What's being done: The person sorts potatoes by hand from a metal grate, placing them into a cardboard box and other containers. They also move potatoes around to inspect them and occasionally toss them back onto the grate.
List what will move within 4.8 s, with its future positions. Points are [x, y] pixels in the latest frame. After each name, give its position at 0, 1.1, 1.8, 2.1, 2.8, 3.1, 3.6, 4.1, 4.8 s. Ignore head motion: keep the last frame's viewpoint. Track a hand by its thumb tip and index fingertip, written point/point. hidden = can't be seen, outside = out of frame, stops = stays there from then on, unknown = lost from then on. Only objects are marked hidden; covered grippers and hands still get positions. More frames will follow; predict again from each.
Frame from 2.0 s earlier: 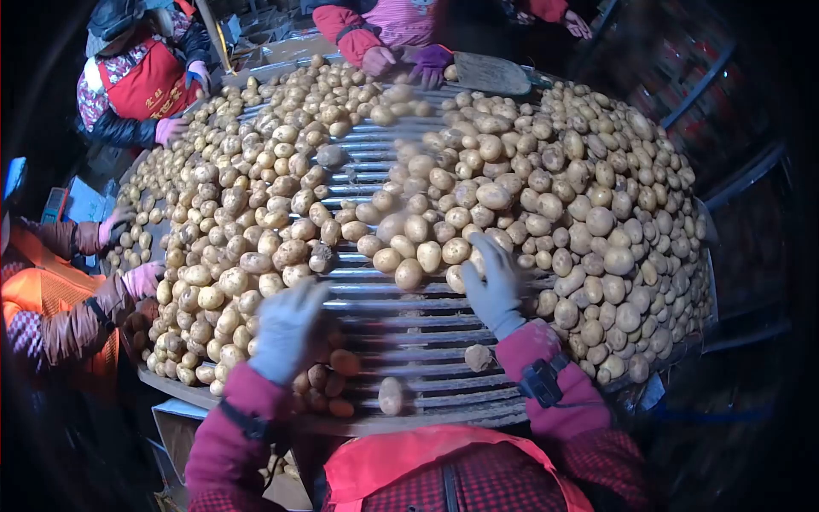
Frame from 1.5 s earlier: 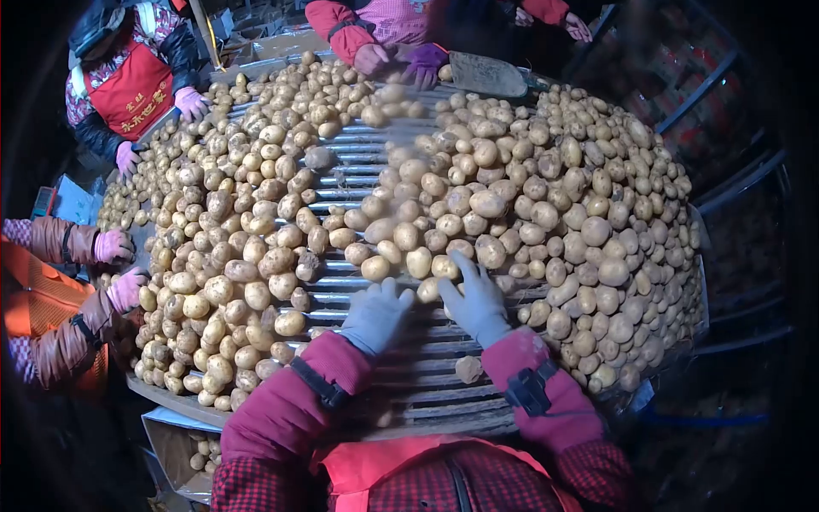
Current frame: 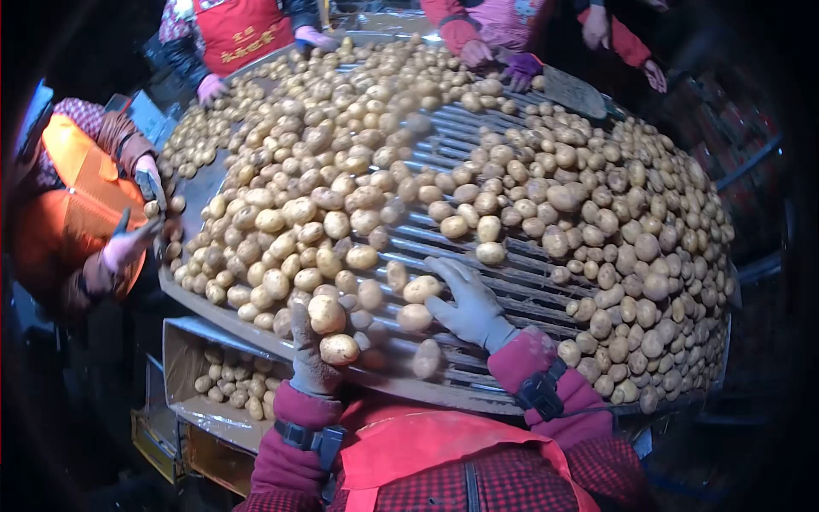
pair of yellow potatoes: [333, 330] [230, 391] hidden hidden hidden hidden hidden hidden hidden
small brownish potato: hidden hidden hidden hidden hidden hidden hidden [461, 290] [456, 315]
left hand: [290, 303]/[348, 301] [226, 384]/[219, 370] [431, 363]/[435, 355] [403, 320]/[411, 313] [355, 186]/[367, 173] [315, 145]/[312, 129] [404, 203]/[398, 179] [467, 298]/[464, 264] [453, 333]/[461, 288]
right hand: [430, 299]/[430, 259] [351, 345]/[346, 330] [471, 331]/[473, 308] [447, 327]/[445, 309] [459, 317]/[448, 308] [461, 316]/[448, 309] [459, 309]/[445, 307] [473, 289]/[450, 286] [475, 294]/[439, 311]

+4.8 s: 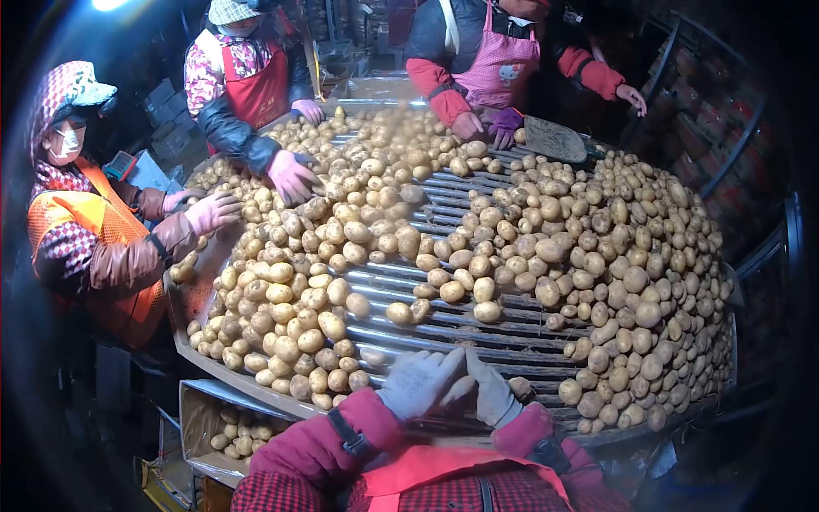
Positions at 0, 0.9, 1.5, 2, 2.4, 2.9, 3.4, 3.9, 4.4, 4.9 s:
small brownish potato: [458, 371] [451, 361] [453, 344] hidden hidden hidden hidden hidden hidden hidden
round gray potato: [412, 195] [412, 195] [412, 195] [425, 190] [382, 254] [260, 385] outside hidden hidden hidden
left hand: [457, 387]/[461, 347] [454, 375]/[445, 357] [437, 232]/[442, 200] [431, 200]/[431, 177] [373, 255]/[373, 231] [272, 387]/[243, 364] outside outside [236, 442]/[211, 432] [330, 385]/[318, 360]
right hand: [474, 351]/[443, 369] [459, 356]/[453, 337] [464, 343]/[454, 337] [464, 339]/[452, 336] [464, 338]/[451, 338] [461, 336]/[448, 336] [460, 333]/[450, 334] [457, 335]/[446, 337] [361, 342]/[356, 328] [544, 297]/[562, 273]

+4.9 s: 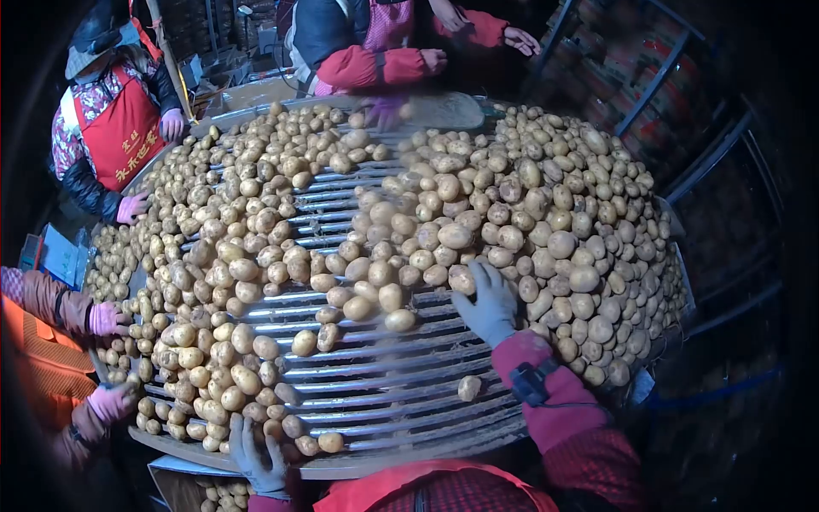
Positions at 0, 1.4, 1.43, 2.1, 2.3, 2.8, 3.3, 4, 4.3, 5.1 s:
blemished tan potato: [462, 279] [345, 371] [344, 373] [347, 390] [347, 406] [353, 433] [382, 457] outside hidden hidden
pale yellow potato: hidden hidden hidden hidden hidden [443, 251] [349, 418] outside hidden hidden
left hand: [267, 440]/[245, 421] [349, 379]/[330, 347] [345, 378]/[330, 350] [334, 392]/[334, 369] [308, 395]/[333, 382] [327, 420]/[345, 406] [365, 428]/[360, 402] outside outside [322, 436]/[315, 412]
right hand: [459, 291]/[474, 261] [365, 395]/[351, 354] [364, 396]/[350, 356] [357, 406]/[345, 373] [363, 409]/[347, 381] [443, 234]/[436, 219] [350, 408]/[329, 397] [294, 470]/[282, 465] [315, 464]/[302, 454] [566, 258]/[587, 238]

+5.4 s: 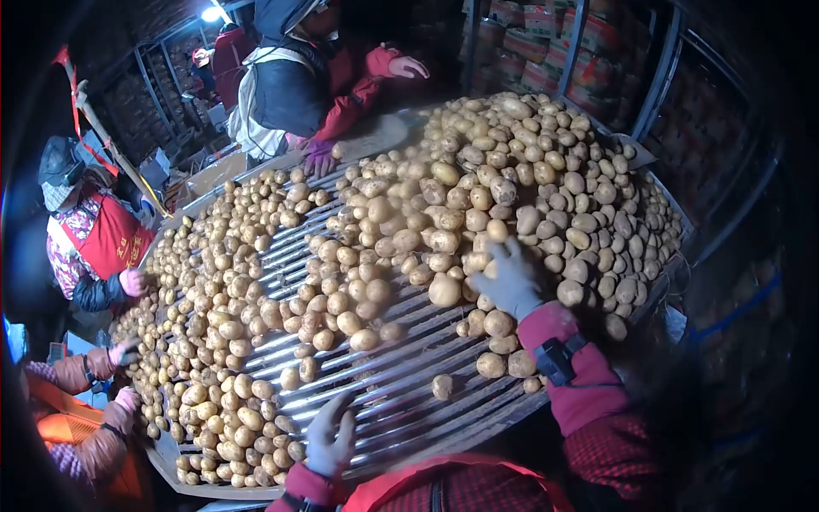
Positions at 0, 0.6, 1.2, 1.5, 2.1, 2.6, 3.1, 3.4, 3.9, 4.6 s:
oval tan potato: hidden [323, 424] [303, 452] [314, 452] [359, 450] [350, 446] [348, 447] [350, 446] [347, 446] [318, 462]
round golden potato: [444, 289] [332, 378] [277, 383] [295, 396] [353, 415] [342, 412] [338, 412] [339, 411] [332, 411] [291, 433]
large speckled pale potato: hidden hidden hidden hidden [486, 244] [472, 254] [442, 310] [429, 343] [392, 360] [321, 404]
spotted yellow potato: hidden hidden hidden hidden hidden hidden hidden hidden [402, 375] [336, 430]
left hand: [349, 417]/[345, 395] [300, 421]/[315, 406] [267, 444]/[303, 435] [291, 431]/[292, 417] [346, 426]/[358, 396] [328, 419]/[344, 395] [327, 422]/[342, 399] [331, 420]/[345, 398] [328, 420]/[335, 394] [278, 443]/[294, 419]
right hand: [475, 280]/[487, 243] [373, 405]/[353, 375] [288, 413]/[265, 392] [290, 403]/[290, 390] [438, 300]/[447, 275] [461, 269]/[462, 240] [437, 320]/[438, 287] [424, 359]/[421, 324] [387, 370]/[393, 343] [344, 360]/[314, 386]

